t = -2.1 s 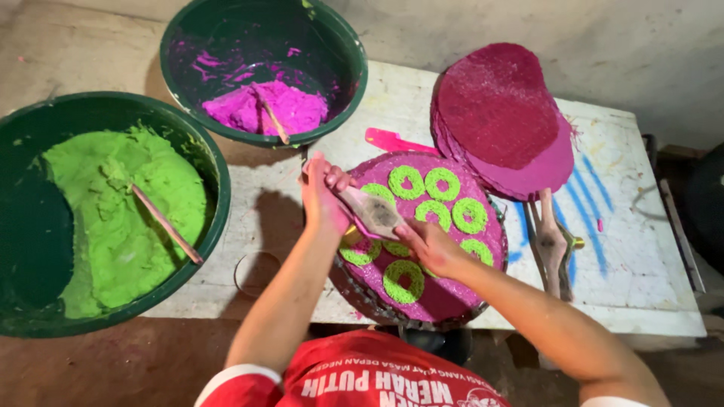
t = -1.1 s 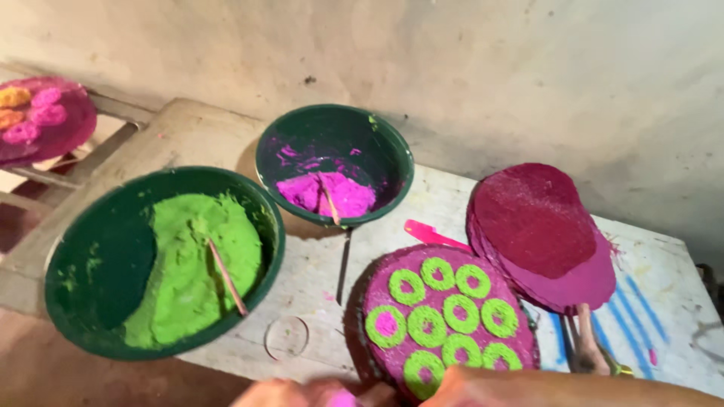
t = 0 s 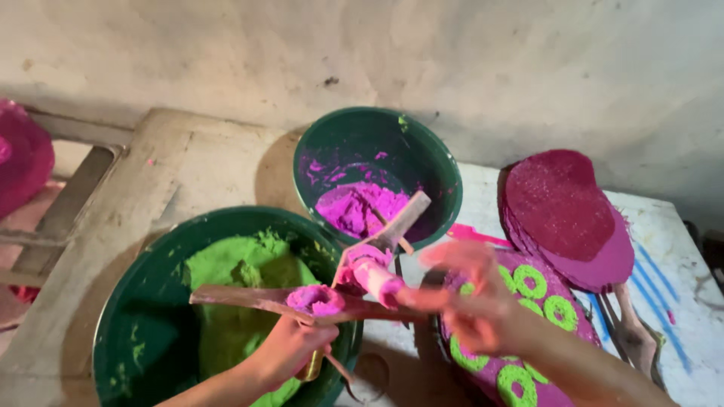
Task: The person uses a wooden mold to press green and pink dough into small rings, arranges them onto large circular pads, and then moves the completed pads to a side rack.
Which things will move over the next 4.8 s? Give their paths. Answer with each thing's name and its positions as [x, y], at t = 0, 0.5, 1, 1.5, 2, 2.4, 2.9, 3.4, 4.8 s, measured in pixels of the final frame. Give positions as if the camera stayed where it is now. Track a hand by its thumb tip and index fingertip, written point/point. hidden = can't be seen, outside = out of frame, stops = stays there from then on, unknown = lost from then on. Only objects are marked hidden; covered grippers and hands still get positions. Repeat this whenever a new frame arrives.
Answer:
wooden dough press with pink residue: [339, 292] [294, 150] [300, 164] [301, 161] [293, 160] [293, 159] [270, 160] [318, 247] [339, 275]
wooden stick for pink dough: [385, 224] [390, 225] hidden hidden hidden hidden [397, 195] [380, 260] [407, 289]
left hand: [332, 325]/[336, 322] [313, 171]/[306, 164] [321, 183]/[319, 181] [320, 180]/[317, 181] [315, 179]/[315, 182] [315, 178]/[312, 176] [269, 163]/[276, 137] [330, 262]/[321, 218] [354, 296]/[343, 246]
right hand: [448, 285]/[415, 275] [410, 248]/[385, 220] [399, 183]/[398, 190] [371, 203]/[349, 202] [371, 187]/[371, 191] [359, 192]/[359, 193] [416, 210]/[404, 201] [360, 277]/[346, 261] [391, 304]/[389, 296]

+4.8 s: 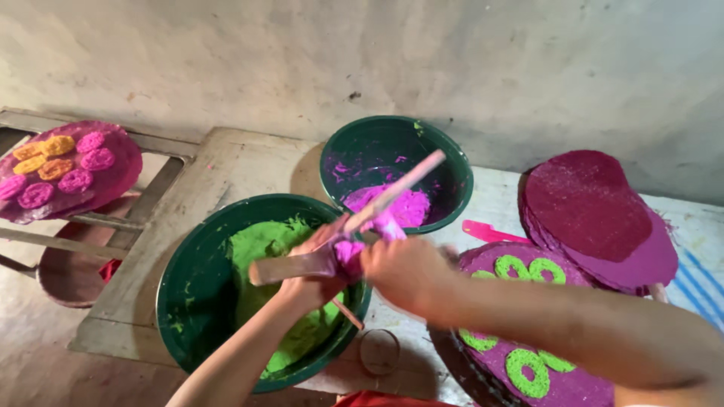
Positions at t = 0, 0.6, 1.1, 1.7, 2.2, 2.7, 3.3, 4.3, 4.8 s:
wooden dough press with pink residue: [345, 249] [349, 268] [354, 265] [291, 240] [274, 228] [412, 272] [516, 399] [607, 375] [598, 359]
wooden stick for pink dough: [402, 260] [426, 263] [423, 276] [365, 279] [362, 282] [388, 256] [415, 229] stops
left hand: [357, 268]/[349, 223] [371, 294]/[363, 254] [368, 288]/[355, 245] [311, 245]/[290, 224] [294, 232]/[273, 206] [395, 322]/[405, 291] outside [510, 316]/[525, 311] [519, 296]/[541, 290]
right hand: [385, 269]/[385, 265] [423, 280]/[414, 268] [409, 286]/[407, 276] [379, 288]/[355, 256] [383, 286]/[367, 264] [461, 227]/[427, 182] outside/[575, 406] [662, 397]/outside [647, 381]/[607, 401]

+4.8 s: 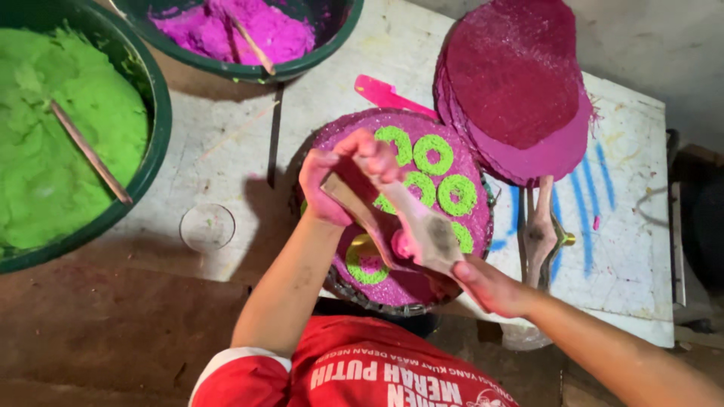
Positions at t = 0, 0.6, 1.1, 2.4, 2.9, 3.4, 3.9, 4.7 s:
wooden dough press with pink residue: [419, 235] [412, 188] [414, 153] [549, 224] [438, 207] [384, 178] [374, 193] [379, 230]
round magenta pad with green dough rings: [398, 209] [398, 209] [398, 209] [390, 213] [382, 206] stops
round dark-rimmed tray: [396, 215] [396, 215] [396, 215] [386, 219] [377, 212] stops
left hand: [332, 153]/[363, 149] [335, 102]/[354, 105] [321, 57]/[346, 56] [306, 225]/[289, 187] [336, 98]/[368, 85] [285, 88]/[309, 110] [275, 97]/[301, 119] [281, 138]/[308, 161]
right hand: [466, 259]/[431, 270] [458, 211]/[446, 248] [453, 175]/[430, 180] [584, 292]/[503, 227] [475, 241]/[428, 237] [412, 197]/[415, 227] [407, 213]/[399, 225] [415, 248]/[410, 261]

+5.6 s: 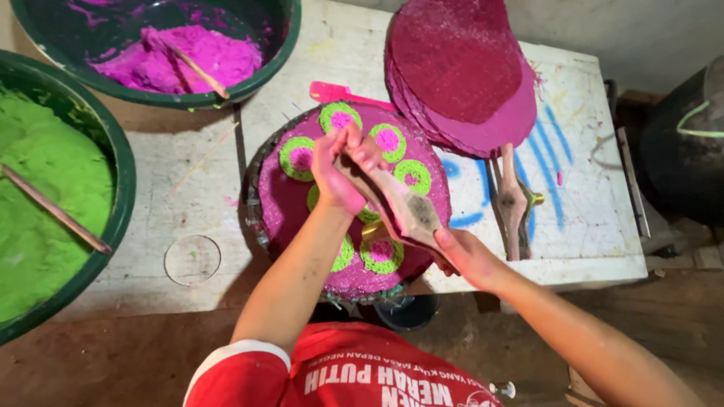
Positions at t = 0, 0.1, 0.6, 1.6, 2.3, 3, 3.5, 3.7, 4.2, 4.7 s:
wooden dough press with pink residue: [412, 215] [415, 207] [404, 182] [449, 202] [445, 166] [462, 154] [472, 184] [468, 193] [463, 208] [463, 208]
left hand: [333, 130]/[349, 146] [335, 122]/[349, 137] [316, 101]/[333, 120] [382, 129]/[397, 148] [392, 86]/[407, 107] [410, 118]/[417, 152] [277, 206]/[271, 187] [276, 200]/[267, 184] [277, 191]/[268, 169] [303, 194]/[302, 168]
right hand: [442, 227]/[440, 259] [447, 221]/[441, 253] [426, 194]/[431, 218] [471, 218]/[467, 238] [473, 185]/[466, 196] [491, 178]/[483, 198] [477, 215]/[491, 219] [475, 223]/[490, 222] [432, 187]/[440, 180] [450, 193]/[457, 185]

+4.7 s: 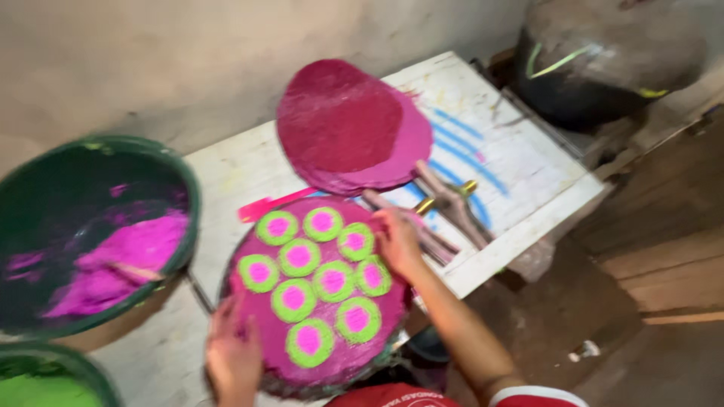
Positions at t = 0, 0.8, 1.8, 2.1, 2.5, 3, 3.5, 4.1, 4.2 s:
wooden dough press with green residue: [452, 203] [452, 203] [443, 193] [350, 215] outside outside outside outside outside
round magenta pad with green dough rings: [317, 288] [549, 178] [485, 190] stops
left hand: [254, 314]/[242, 294] [485, 174]/[488, 146] [226, 371]/[205, 355] outside/[154, 391] outside outside outside outside outside
right hand: [379, 233]/[380, 223] [618, 150]/[614, 142] [450, 220]/[459, 198] [362, 265]/[368, 254] outside outside outside outside outside

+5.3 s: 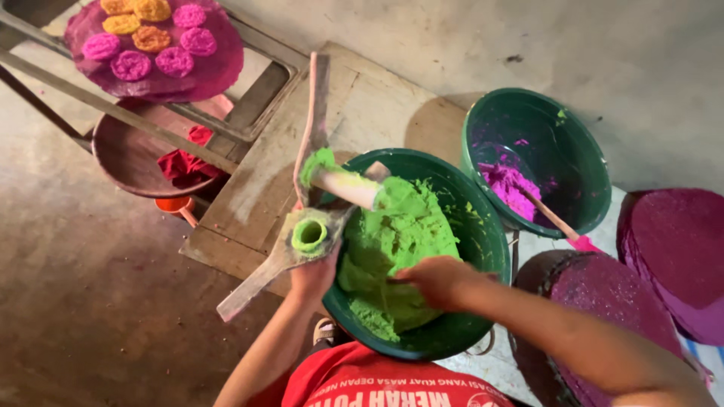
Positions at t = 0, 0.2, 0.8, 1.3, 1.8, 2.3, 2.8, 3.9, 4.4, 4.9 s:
wooden dough press with green residue: [311, 220] [332, 212] [368, 252] [363, 239] [356, 231] [367, 231] [361, 218] [357, 168] [474, 257] outside
wooden stick for green dough: [436, 278] [478, 267] [487, 276] [488, 271] [487, 265] [483, 258] [499, 248] [420, 256] [455, 287] [455, 287]
left hand: [341, 229]/[319, 200] [346, 219]/[330, 182] [376, 268]/[377, 229] [375, 258]/[375, 206] [363, 241]/[364, 189] [384, 245]/[388, 196] [382, 238]/[386, 189] [368, 179]/[345, 142] [439, 303]/[460, 290] outside/[594, 387]
right hand: [419, 286]/[401, 280] [483, 277]/[464, 270] [445, 288]/[437, 268] [441, 278]/[432, 258] [434, 268]/[428, 250] [415, 252]/[414, 234] [430, 251]/[426, 235] [410, 259]/[406, 226] [561, 279]/[531, 217] outside

